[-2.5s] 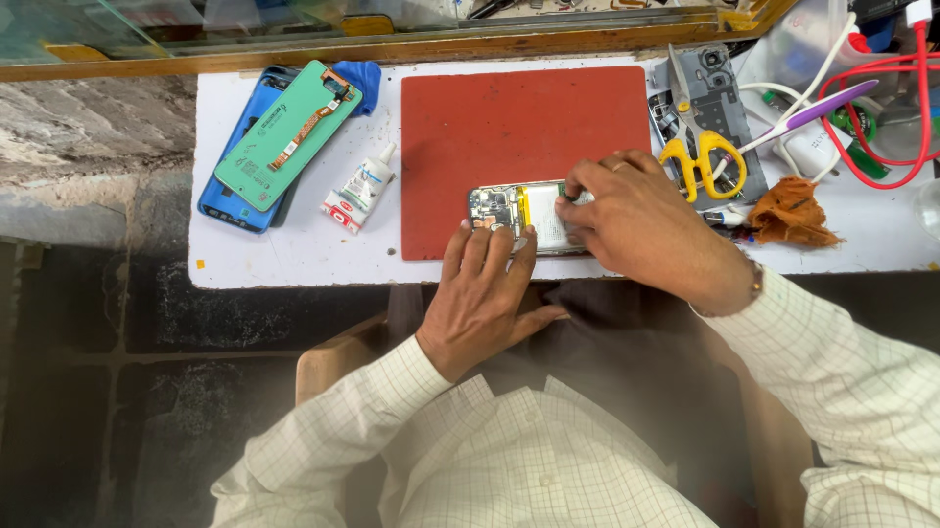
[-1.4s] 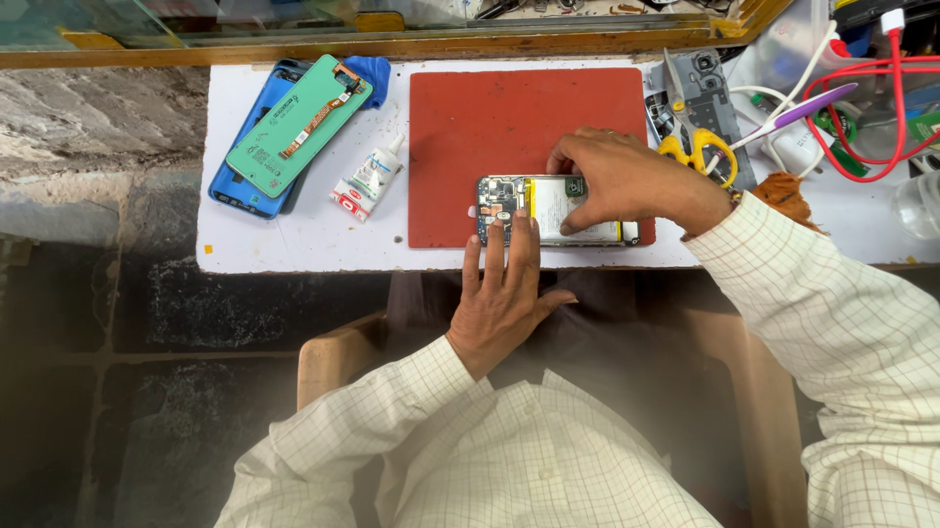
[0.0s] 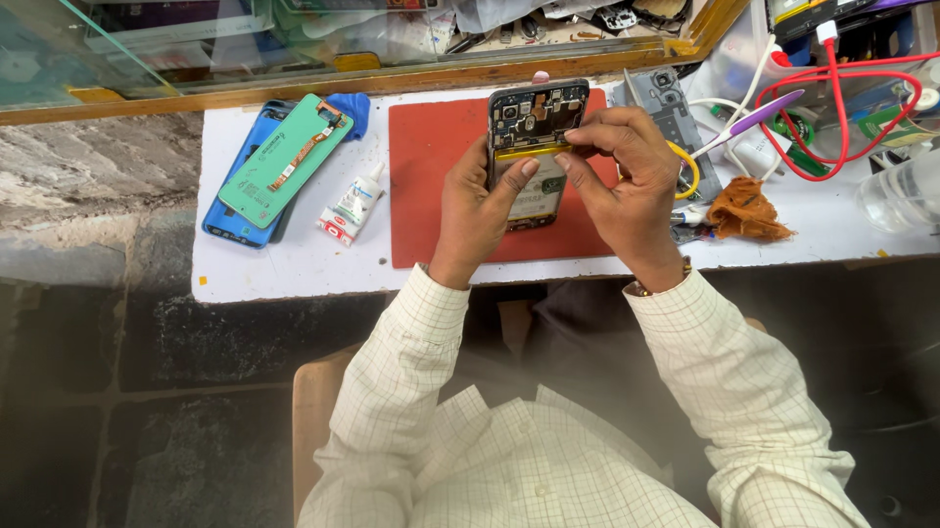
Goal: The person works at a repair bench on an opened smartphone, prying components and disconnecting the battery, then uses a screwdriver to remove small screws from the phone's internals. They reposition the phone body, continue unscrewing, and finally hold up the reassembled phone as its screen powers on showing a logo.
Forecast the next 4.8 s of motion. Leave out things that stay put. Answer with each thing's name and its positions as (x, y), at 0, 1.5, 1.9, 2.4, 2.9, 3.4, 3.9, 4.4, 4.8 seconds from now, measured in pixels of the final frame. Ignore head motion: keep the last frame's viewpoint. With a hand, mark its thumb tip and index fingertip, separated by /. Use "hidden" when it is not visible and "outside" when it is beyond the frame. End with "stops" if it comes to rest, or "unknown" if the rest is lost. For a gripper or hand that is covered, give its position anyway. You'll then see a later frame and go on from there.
left hand: (532, 163)/(528, 138) (549, 152)/(535, 135) (540, 163)/(529, 137) (544, 169)/(534, 153) (549, 172)/(539, 158) (546, 168)/(535, 152) stops
right hand: (560, 158)/(573, 133) (571, 141)/(591, 131) (570, 141)/(603, 128) (586, 151)/(607, 136) (582, 152)/(606, 143) (577, 157)/(584, 145) (573, 161)/(581, 150) (576, 151)/(599, 139) (573, 145)/(605, 134)

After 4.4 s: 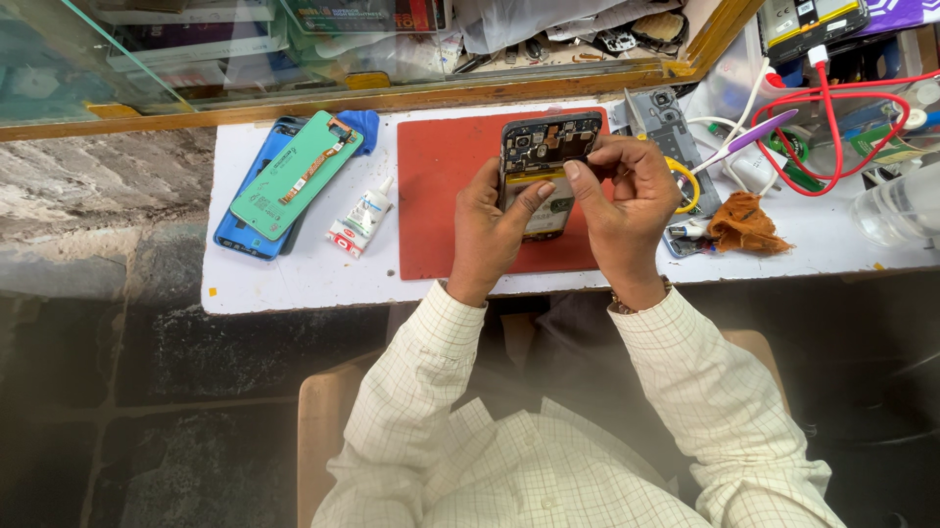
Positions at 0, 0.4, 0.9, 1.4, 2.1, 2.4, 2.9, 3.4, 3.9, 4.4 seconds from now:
opened smartphone with exposed battery: (545, 175) (543, 173) (544, 175) (547, 173) (538, 170) (539, 170) (539, 168) (542, 168) (513, 171) (517, 208)
left hand: (549, 185)/(540, 171) (546, 185)/(536, 169) (545, 185)/(538, 169) (549, 184)/(541, 167) (544, 174)/(535, 160) (546, 176)/(537, 163) (545, 175)/(536, 161) (547, 177)/(537, 165) (516, 174)/(502, 153) (504, 200)/(480, 174)
right hand: (577, 169)/(598, 158) (574, 163)/(605, 153) (585, 168)/(605, 155) (583, 164)/(608, 158) (569, 168)/(579, 153) (562, 165)/(577, 149) (568, 162)/(587, 143) (575, 152)/(600, 136) (532, 215)/(561, 163) (536, 263)/(534, 205)

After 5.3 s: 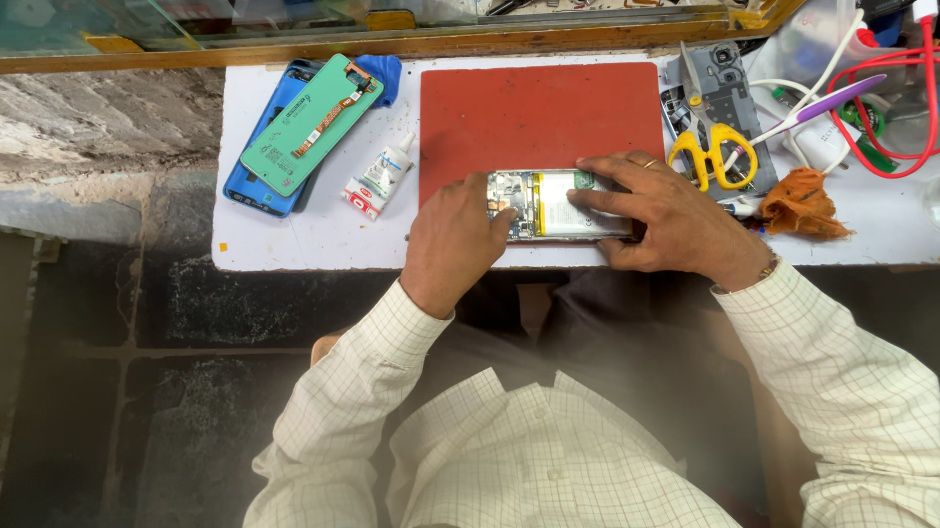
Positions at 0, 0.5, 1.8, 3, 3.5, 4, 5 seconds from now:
left hand: (510, 213)/(482, 191) (489, 204)/(522, 178) (482, 218)/(523, 182) (534, 246)/(515, 215) (534, 245)/(515, 215) (533, 246)/(515, 215) (498, 383)/(524, 373)
right hand: (609, 246)/(572, 196) (611, 246)/(576, 201) (588, 191)/(583, 176) (549, 192)/(533, 184) (552, 195)/(529, 187) (552, 197)/(527, 187) (590, 364)/(570, 339)

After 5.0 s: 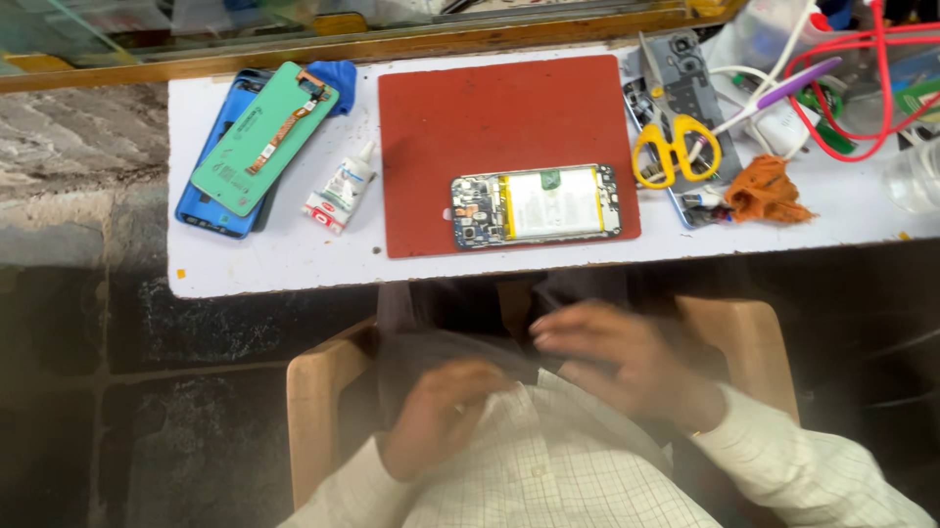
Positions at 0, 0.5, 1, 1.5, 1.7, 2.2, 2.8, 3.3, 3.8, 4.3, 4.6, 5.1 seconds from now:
yellow-handled scissors: (667, 125) (667, 125) (667, 125) (662, 124) (663, 122) (929, 22) outside stops
purple and white toothbrush: (758, 106) (758, 106) (758, 106) (758, 106) (758, 106) (758, 106) (758, 106) (743, 113) outside (864, 208) (857, 209) (855, 202)
gray precision screwdriver: hidden hidden hidden hidden hidden (660, 124) (660, 124) (660, 124) (660, 124) (663, 151) (671, 120) (456, 80)
left hand: (481, 392)/(507, 380) (523, 433)/(550, 427) (520, 393)/(536, 372) (532, 390)/(547, 374) (527, 386)/(542, 368) (524, 374)/(533, 356) (523, 369)/(532, 353) (541, 353)/(558, 333) (593, 176)/(613, 165) (645, 128)/(658, 127) (650, 115)/(670, 109) (448, 92)/(449, 78)
right hand: (573, 366)/(551, 342) (553, 411)/(538, 412) (674, 268)/(689, 230) (614, 178)/(660, 112) (615, 174)/(662, 97) (867, 87)/outside (769, 126)/(755, 103) (712, 122)/(686, 107) outside (839, 217)/(854, 214) (829, 223)/(857, 186) (762, 183)/(798, 177)

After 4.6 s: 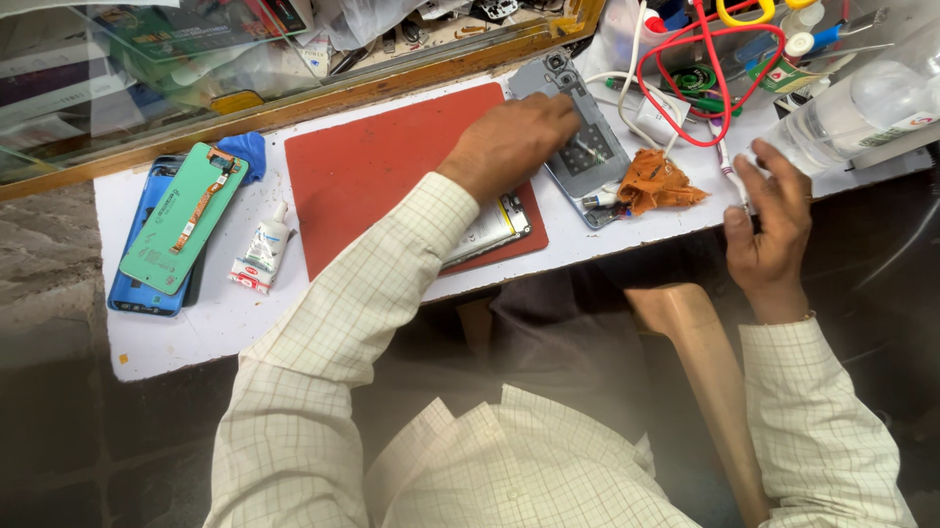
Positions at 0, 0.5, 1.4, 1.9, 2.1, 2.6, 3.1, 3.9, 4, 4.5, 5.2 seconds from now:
purple and white toothbrush: (739, 188) (732, 182) (720, 169) stops
gray precision screwdriver: (566, 132) (355, 132) (330, 148) stops
light blue phone back cover with gray inside: (582, 128) (582, 128) (567, 86) (397, 69) (381, 76) (408, 110) stops
orange rag: (658, 183) (646, 182) hidden hidden (483, 82) stops
blue and black phone midframe: (579, 192) (579, 192) (579, 192) (579, 192) (579, 192) (579, 192) (579, 192) (593, 99) (591, 100) (642, 76) (640, 66)
white USB cable: (624, 100) (624, 100) (624, 100) (624, 100) (624, 100) (624, 100) (624, 100) (604, 146) (605, 142) (574, 144) (574, 144)
left hand: (547, 131)/(564, 122) (354, 143)/(352, 131) (365, 243)/(349, 207) (406, 280)/(376, 228) (413, 286)/(380, 227) (420, 293)/(382, 224) (419, 294)/(380, 224) (406, 292)/(376, 219) (408, 293)/(378, 221) (417, 290)/(395, 238) (454, 314)/(417, 244)
right hand: (723, 203)/(740, 164) (652, 177)/(681, 166) (606, 86)/(636, 29) (422, 35)/(414, 10) (395, 30)/(382, 4) (644, 74)/(631, 68) (586, 236)/(591, 209) (705, 126)/(695, 138) (701, 118)/(689, 134) (708, 107)/(687, 118) (707, 100)/(687, 105)

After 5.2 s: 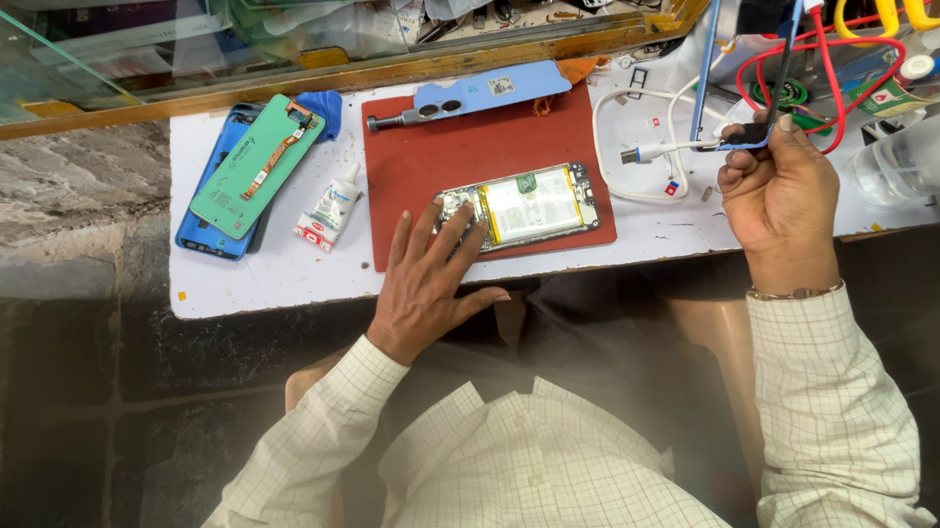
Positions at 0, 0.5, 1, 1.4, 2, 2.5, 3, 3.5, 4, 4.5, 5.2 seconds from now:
blue and black phone midframe: (745, 70) (734, 71) (735, 73) (728, 77) (710, 82) (709, 86) (695, 85) (585, 189) (528, 183) (513, 183) (520, 193)
white USB cable: (646, 142) (646, 142) (646, 142) (646, 142) (655, 132) (652, 122) (651, 144) stops
left hand: (506, 295)/(481, 222) (497, 274)/(481, 221) (495, 270)/(471, 202) (489, 265)/(477, 206) (666, 188)/(660, 166) (687, 174)/(676, 167) (770, 150)/(766, 98) (502, 168)/(506, 164) (467, 171)/(470, 177) (439, 166)/(460, 175) (463, 254)/(461, 235)
right hand: (788, 116)/(767, 119) (798, 116)/(762, 111) (794, 122)/(766, 123) (783, 133)/(756, 126) (764, 142)/(737, 135) (772, 150)/(750, 136) (776, 144)/(761, 129) (679, 162)/(656, 157) (529, 231)/(531, 195) (519, 227)/(520, 212) (523, 231)/(525, 216)

